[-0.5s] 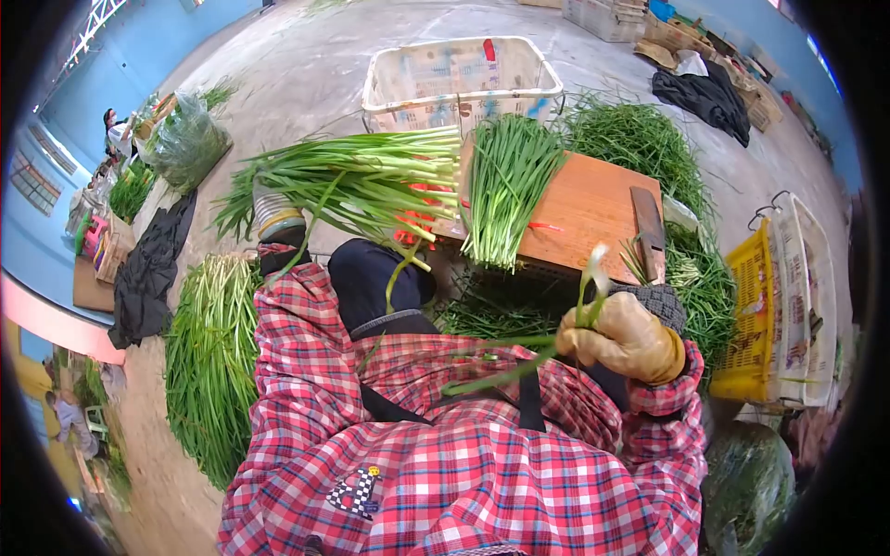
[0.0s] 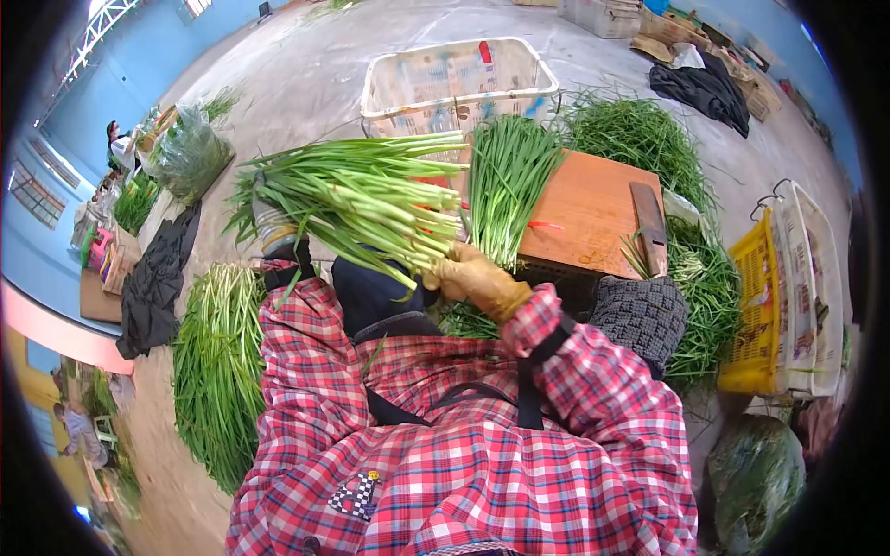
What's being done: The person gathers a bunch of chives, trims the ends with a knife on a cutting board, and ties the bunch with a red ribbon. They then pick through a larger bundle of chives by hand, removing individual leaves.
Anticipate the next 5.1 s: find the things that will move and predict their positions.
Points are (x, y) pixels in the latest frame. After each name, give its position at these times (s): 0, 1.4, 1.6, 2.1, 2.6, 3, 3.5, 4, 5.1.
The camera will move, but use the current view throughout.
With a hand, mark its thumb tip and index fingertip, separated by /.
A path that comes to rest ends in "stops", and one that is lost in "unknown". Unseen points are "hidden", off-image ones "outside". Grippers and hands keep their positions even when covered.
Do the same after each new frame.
large bundle of chives: (355, 195) (348, 235) (343, 240) (345, 238) (324, 240) (328, 233) (323, 216) (334, 213) (325, 219)
left hand: (262, 177)/(282, 166) (258, 193)/(276, 178) (253, 200)/(271, 185) (254, 199)/(271, 185) (235, 205)/(251, 188) (243, 191)/(261, 174) (233, 182)/(252, 161) (256, 172)/(266, 161) (248, 185)/(254, 176)
right hand: (425, 262)/(415, 261) (435, 270)/(431, 276) (491, 274)/(485, 282) (445, 261)/(441, 252) (544, 314)/(543, 288) (446, 300)/(445, 316) (436, 280)/(428, 260) (441, 234)/(428, 240) (452, 243)/(440, 243)

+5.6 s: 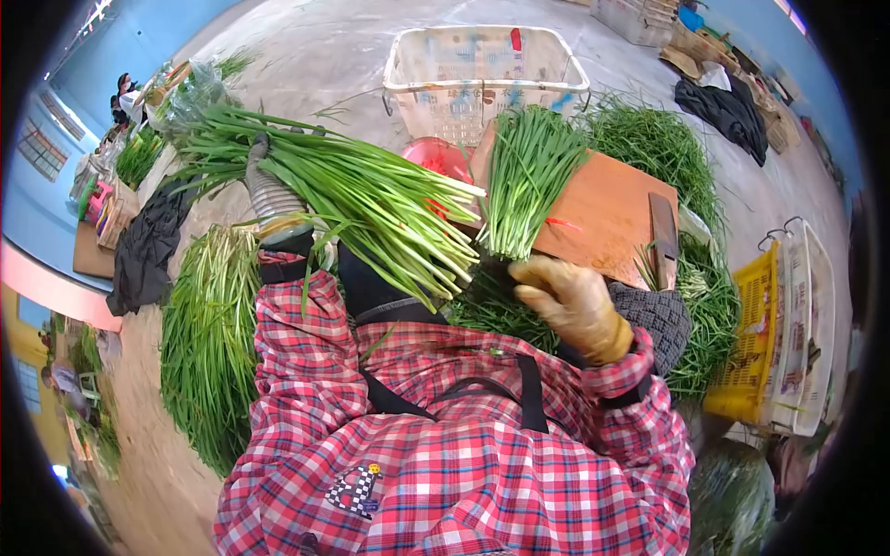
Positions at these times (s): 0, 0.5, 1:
large bundle of chives: (345, 188) (365, 212) (375, 219)
left hand: (258, 140)/(274, 130) (320, 129)/(333, 130) (351, 139)/(360, 142)
right hand: (523, 301)/(521, 267) (475, 270)/(459, 234) (455, 252)/(447, 244)

